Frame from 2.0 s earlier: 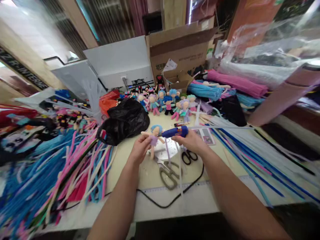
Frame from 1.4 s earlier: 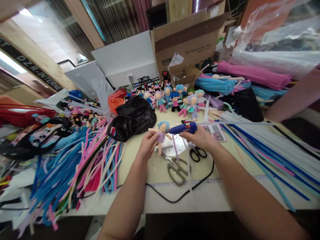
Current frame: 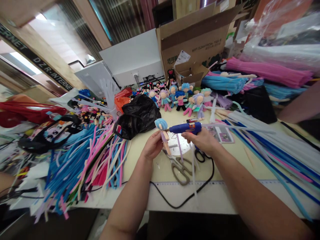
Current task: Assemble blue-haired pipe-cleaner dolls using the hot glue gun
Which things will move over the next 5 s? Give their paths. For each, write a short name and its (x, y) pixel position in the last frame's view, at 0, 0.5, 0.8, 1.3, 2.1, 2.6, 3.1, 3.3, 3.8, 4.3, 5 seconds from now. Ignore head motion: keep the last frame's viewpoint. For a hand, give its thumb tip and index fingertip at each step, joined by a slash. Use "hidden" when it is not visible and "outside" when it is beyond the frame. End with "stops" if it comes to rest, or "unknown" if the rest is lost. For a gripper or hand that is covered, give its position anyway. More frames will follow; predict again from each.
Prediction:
blue-haired doll in lavender dress: (164, 134) (163, 135) (162, 137) (160, 138) stops
blue hot glue gun: (187, 128) (185, 131) (184, 132) (182, 133) stops
right hand: (181, 133)/(186, 138) (179, 135)/(182, 139) (177, 136)/(178, 139) (176, 138)/(176, 139) (176, 139)/(173, 140) (175, 140)/(173, 141) (177, 139)/(176, 141) (176, 140)/(177, 142) (176, 139)/(179, 143) (176, 139)/(176, 142) (175, 140)/(175, 142)

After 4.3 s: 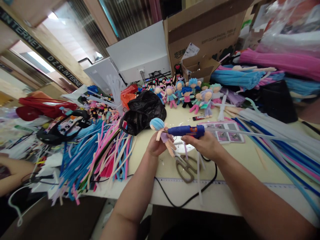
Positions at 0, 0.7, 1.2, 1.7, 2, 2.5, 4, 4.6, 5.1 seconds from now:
left hand: (164, 129)/(167, 128) (164, 129)/(166, 128) (163, 129)/(165, 126) (162, 129)/(165, 126) (161, 128)/(165, 126) (161, 128)/(164, 127) (159, 125)/(161, 128) stops

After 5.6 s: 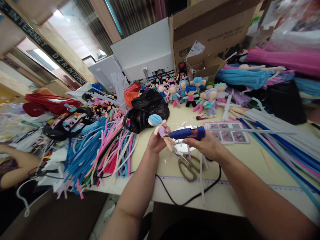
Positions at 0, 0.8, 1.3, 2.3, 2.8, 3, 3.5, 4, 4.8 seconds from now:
blue hot glue gun: (189, 133) (191, 132) (192, 131) (198, 126) (233, 125) (237, 129) (233, 133) (231, 134) (231, 134)
short lavender pipe cleaner: (189, 153) (189, 153) (189, 153) (189, 153) (189, 153) (189, 153) (189, 153) (189, 153) (188, 140)
right hand: (183, 139)/(185, 142) (183, 138)/(184, 139) (184, 137)/(185, 138) (190, 130)/(191, 133) (226, 127)/(227, 130) (230, 133)/(233, 132) (228, 138)/(233, 134) (237, 154)/(240, 152) (191, 132)/(190, 133)

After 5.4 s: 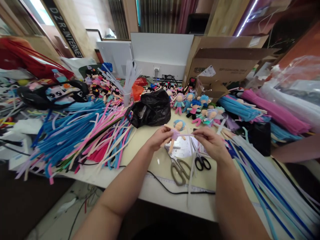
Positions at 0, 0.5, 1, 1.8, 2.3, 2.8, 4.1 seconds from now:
blue-haired doll in lavender dress: (175, 134) (179, 139) (180, 141) (181, 141) (180, 141) (181, 141) (179, 139)
short lavender pipe cleaner: (187, 135) (188, 143) (189, 144) (191, 141) (191, 141) (193, 140) (189, 143)
left hand: (176, 132)/(176, 132) (179, 138)/(179, 136) (181, 139)/(179, 139) (181, 139)/(179, 140) (181, 138)/(178, 139) stops
right hand: (195, 135)/(192, 135) (190, 140)/(194, 143) (188, 142)/(193, 143) stops

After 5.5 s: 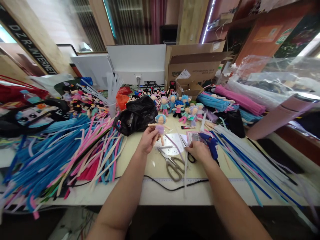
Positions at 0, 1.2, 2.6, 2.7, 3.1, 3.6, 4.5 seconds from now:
blue-haired doll in lavender dress: (160, 128) (167, 140) (165, 135) (163, 135) (164, 135) (163, 134) (162, 133)
short lavender pipe cleaner: (173, 144) (175, 149) (178, 145) (177, 145) (176, 144) (174, 141) (173, 130)
long white strip: (186, 168) hidden (198, 175) (195, 172) (197, 171) hidden hidden
left hand: (160, 130)/(157, 128) (166, 138)/(166, 138) (163, 135)/(162, 133) (163, 134)/(162, 134) (164, 134)/(163, 134) (162, 134)/(161, 133) (161, 132)/(160, 133)
right hand: (187, 148)/(190, 149) (180, 143)/(184, 144) (187, 142)/(188, 144) (188, 144)/(189, 145) (190, 143)/(191, 144) (178, 141)/(177, 142) (177, 131)/(177, 132)

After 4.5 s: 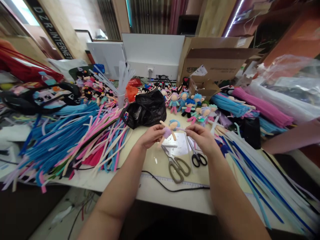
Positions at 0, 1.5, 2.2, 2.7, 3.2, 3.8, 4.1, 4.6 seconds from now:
blue-haired doll in lavender dress: (168, 131) (173, 142) (173, 142) (172, 138) (171, 134) stops
short lavender pipe cleaner: (181, 130) (183, 143) (183, 142) (183, 138) (180, 134) stops
left hand: (168, 130)/(166, 131) (174, 140)/(173, 139) (174, 147)/(174, 138) (173, 144)/(172, 136) (173, 139)/(171, 133) stops
right hand: (185, 131)/(185, 132) (179, 143)/(180, 144) (180, 142)/(181, 144) (184, 138)/(185, 138) (184, 134)/(184, 138) (183, 134)/(182, 136) stops

